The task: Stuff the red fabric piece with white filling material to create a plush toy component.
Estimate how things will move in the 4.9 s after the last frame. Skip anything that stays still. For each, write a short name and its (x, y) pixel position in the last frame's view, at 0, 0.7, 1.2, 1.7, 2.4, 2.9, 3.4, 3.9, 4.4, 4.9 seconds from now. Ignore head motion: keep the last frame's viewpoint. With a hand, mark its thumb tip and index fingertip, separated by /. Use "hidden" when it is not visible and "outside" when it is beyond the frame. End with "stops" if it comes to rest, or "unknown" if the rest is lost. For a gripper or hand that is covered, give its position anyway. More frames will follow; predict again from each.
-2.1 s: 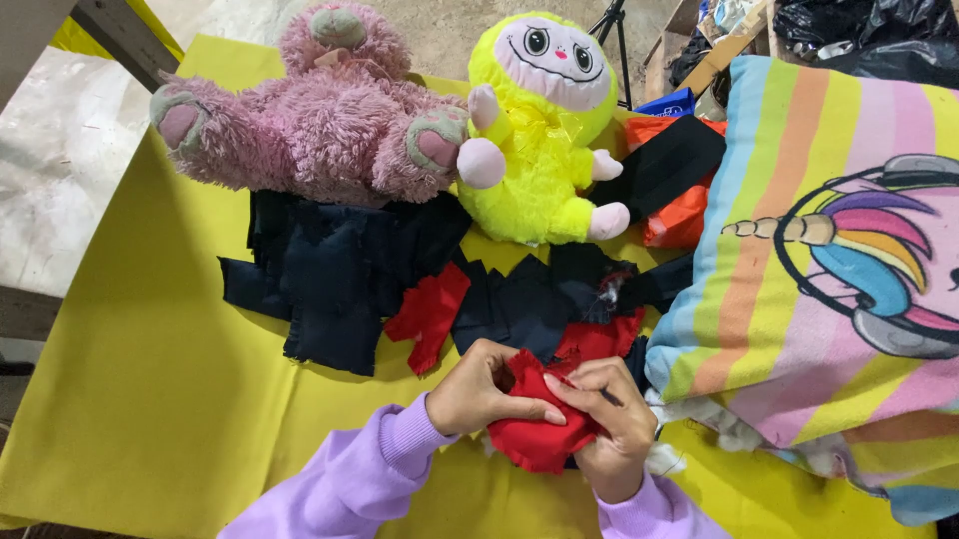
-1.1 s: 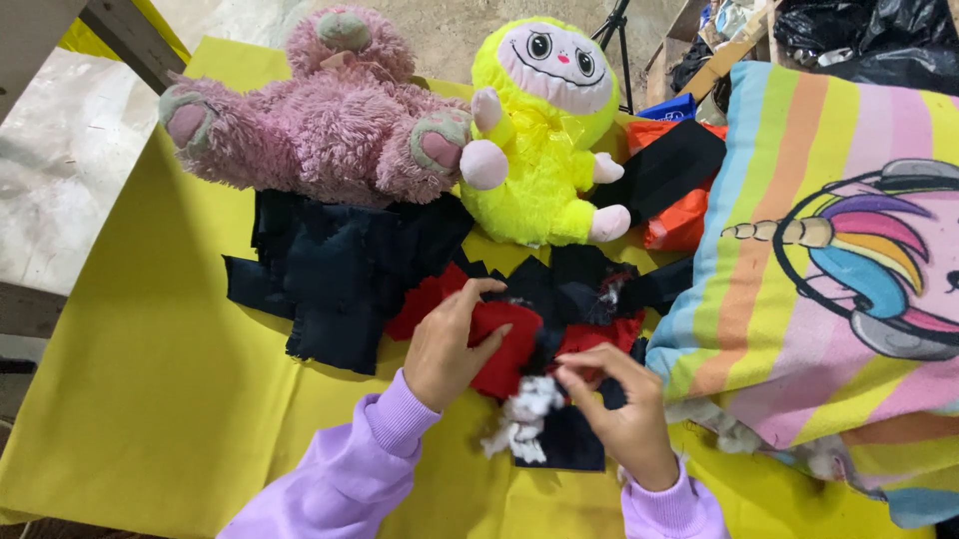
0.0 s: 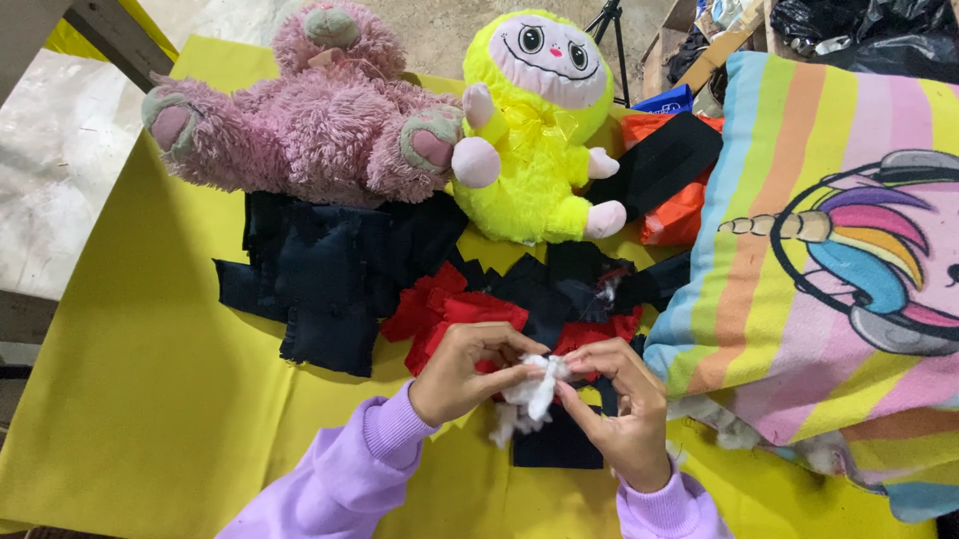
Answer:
left hand: (541, 372)/(546, 350) (541, 373)/(531, 330) (539, 365)/(533, 374) (547, 375)/(528, 381) (555, 407)/(549, 358) (529, 368)/(533, 357) (533, 362)/(529, 350) (540, 385)/(545, 373) (546, 373)/(540, 370) (554, 384)/(554, 366)
right hand: (555, 377)/(572, 375) (566, 374)/(574, 367) (562, 378)/(571, 375) (556, 374)/(558, 370) (570, 377)/(572, 382) (605, 369)/(601, 373) (579, 364)/(583, 353) (564, 370)/(566, 380) (549, 382)/(559, 375) (559, 381)/(573, 378)

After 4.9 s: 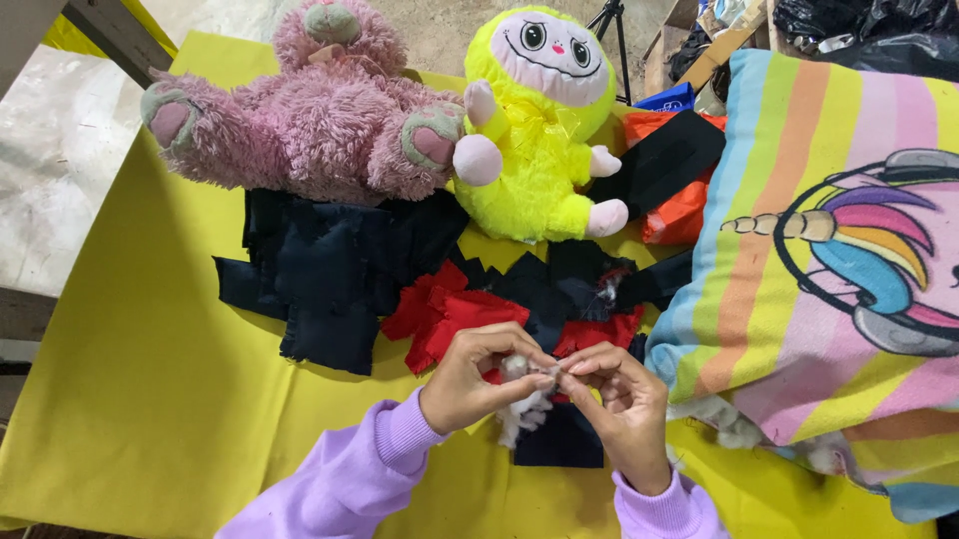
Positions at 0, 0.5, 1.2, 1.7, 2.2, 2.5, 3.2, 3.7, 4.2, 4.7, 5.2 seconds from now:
left hand: (555, 382)/(555, 364) (551, 378)/(557, 359) (533, 369)/(550, 356) (541, 374)/(554, 360) (531, 368)/(551, 353) (540, 373)/(555, 358) (527, 366)/(549, 351) (542, 373)/(556, 358) (527, 366)/(550, 351) (533, 369)/(554, 355) (534, 360)/(548, 347)
right hand: (560, 379)/(574, 376) (555, 375)/(570, 377) (584, 373)/(607, 369) (551, 376)/(561, 365) (588, 367)/(608, 366) (552, 375)/(564, 369) (578, 359)/(583, 359) (555, 374)/(563, 377) (582, 365)/(595, 372) (552, 375)/(560, 380) (561, 375)/(574, 374)

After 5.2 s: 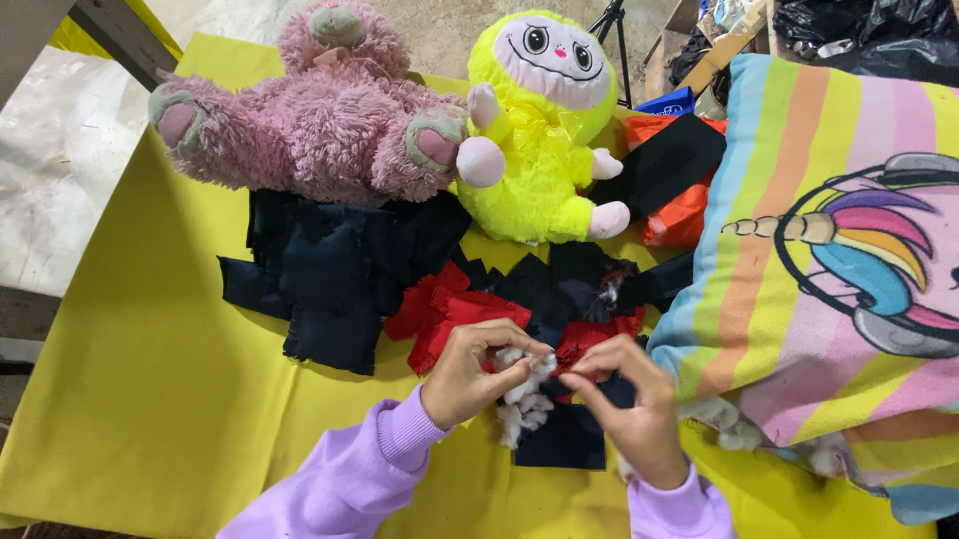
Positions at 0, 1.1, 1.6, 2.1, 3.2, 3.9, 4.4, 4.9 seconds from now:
left hand: (535, 361)/(550, 349) (539, 368)/(551, 357) (539, 366)/(551, 357) (550, 374)/(548, 373) (550, 372)/(541, 374) (544, 358)/(538, 362) (536, 352)/(561, 339) (555, 374)/(553, 364)
right hand: (562, 376)/(575, 375) (623, 340)/(606, 357) (559, 375)/(563, 354) (584, 367)/(589, 367) (631, 344)/(629, 349) (609, 342)/(601, 342) (553, 368)/(559, 346) (566, 374)/(572, 350)

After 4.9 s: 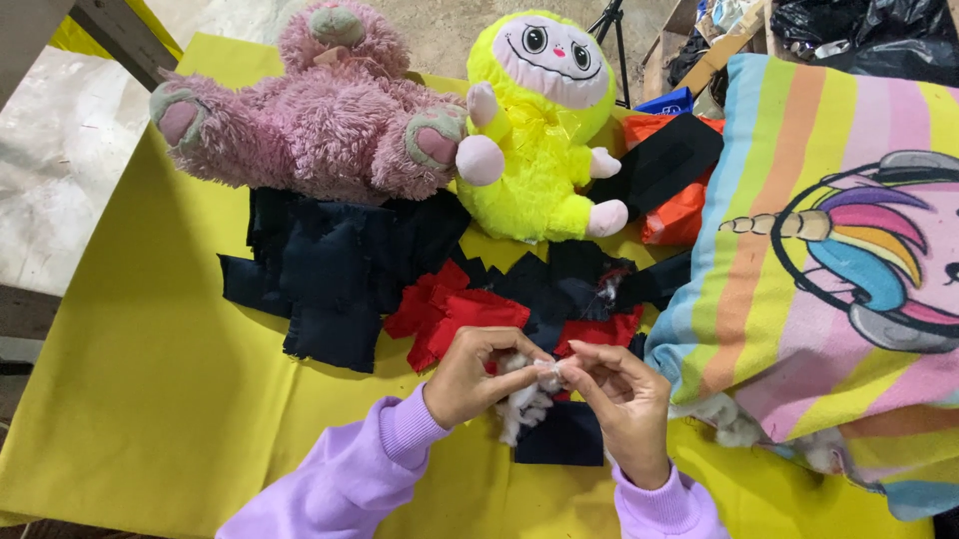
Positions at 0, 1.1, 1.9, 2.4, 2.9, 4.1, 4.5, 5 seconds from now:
left hand: (553, 372)/(551, 362) (551, 374)/(540, 374) (541, 366)/(537, 368) (553, 375)/(544, 373) (538, 372)/(536, 372) (536, 355)/(553, 345) (551, 389)/(543, 358) (521, 332)/(507, 349)
right hand: (565, 373)/(571, 348) (559, 375)/(585, 354) (575, 370)/(599, 352) (561, 377)/(590, 353) (562, 376)/(593, 351) (598, 355)/(620, 347) (596, 357)/(608, 351) (595, 362)/(607, 353)

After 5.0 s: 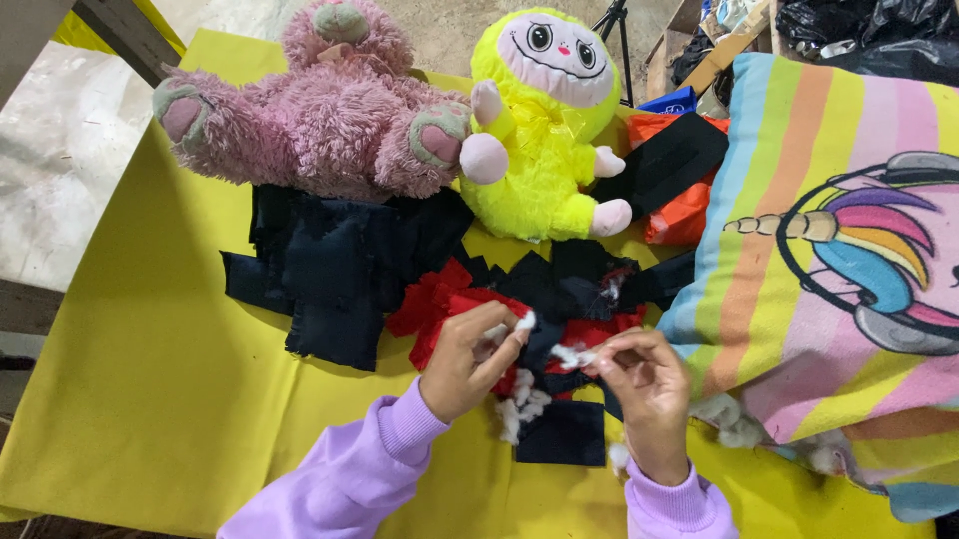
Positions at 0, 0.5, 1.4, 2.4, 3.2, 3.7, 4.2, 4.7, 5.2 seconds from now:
small tuft of white stuffing: (571, 356) (556, 361) (559, 359) (546, 358) (557, 325) stops
small tuft of white stuffing: (524, 322) (520, 332) (512, 352) (515, 339) (540, 359) (550, 365) (566, 368) stops
left hand: (525, 329)/(510, 346) (546, 367)/(538, 380) (546, 357)/(537, 359) (520, 325)/(530, 304) (552, 360)/(549, 319) (550, 370)/(550, 333) (554, 374)/(550, 336) (541, 351)/(535, 319) (548, 369)/(536, 327)
right hand: (598, 360)/(610, 351) (563, 361)/(565, 369) (581, 356)/(579, 363) (543, 378)/(548, 371) (562, 364)/(552, 357) (571, 362)/(582, 357) (573, 366)/(592, 352) (565, 374)/(592, 351) (566, 373)/(597, 354)

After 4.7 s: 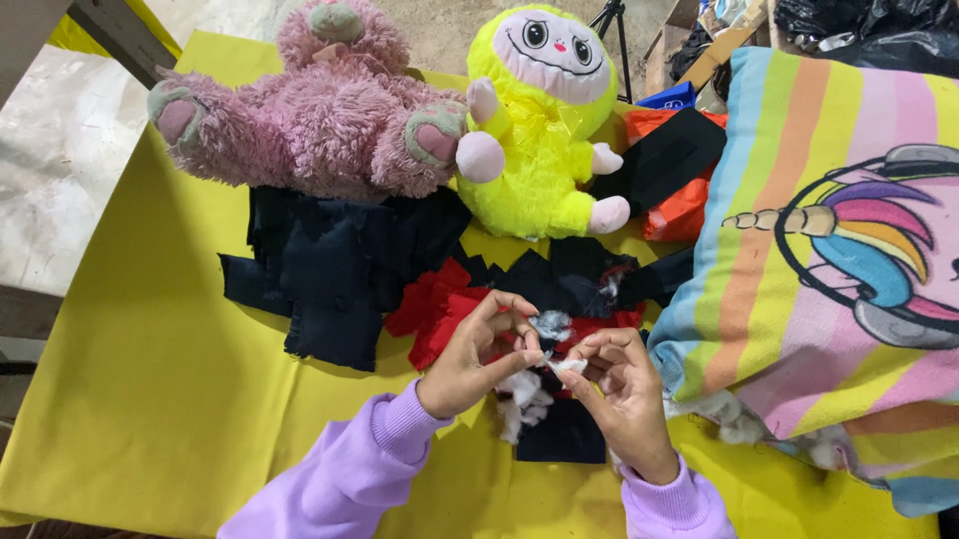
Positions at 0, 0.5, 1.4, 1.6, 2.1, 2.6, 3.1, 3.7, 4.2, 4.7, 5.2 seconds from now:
small tuft of white stuffing: (565, 365) (564, 365) (565, 373) (562, 370) (554, 360) (549, 340) (544, 333) stops
left hand: (537, 350)/(532, 318) (545, 369)/(532, 326) (547, 371)/(545, 334) (547, 367)/(543, 329) (552, 364)/(551, 346) (547, 352)/(541, 323) (522, 324)/(528, 315) (542, 356)/(538, 354) (549, 369)/(537, 364) (544, 372)/(543, 369) (538, 369)/(538, 365)
right hand: (563, 373)/(589, 350) (564, 372)/(595, 352) (564, 378)/(598, 361) (563, 376)/(592, 362) (562, 371)/(563, 364) (571, 358)/(576, 349) (528, 397)/(529, 387) (564, 376)/(570, 363) (572, 363)/(573, 369) (555, 370)/(557, 371) (619, 337)/(620, 336)

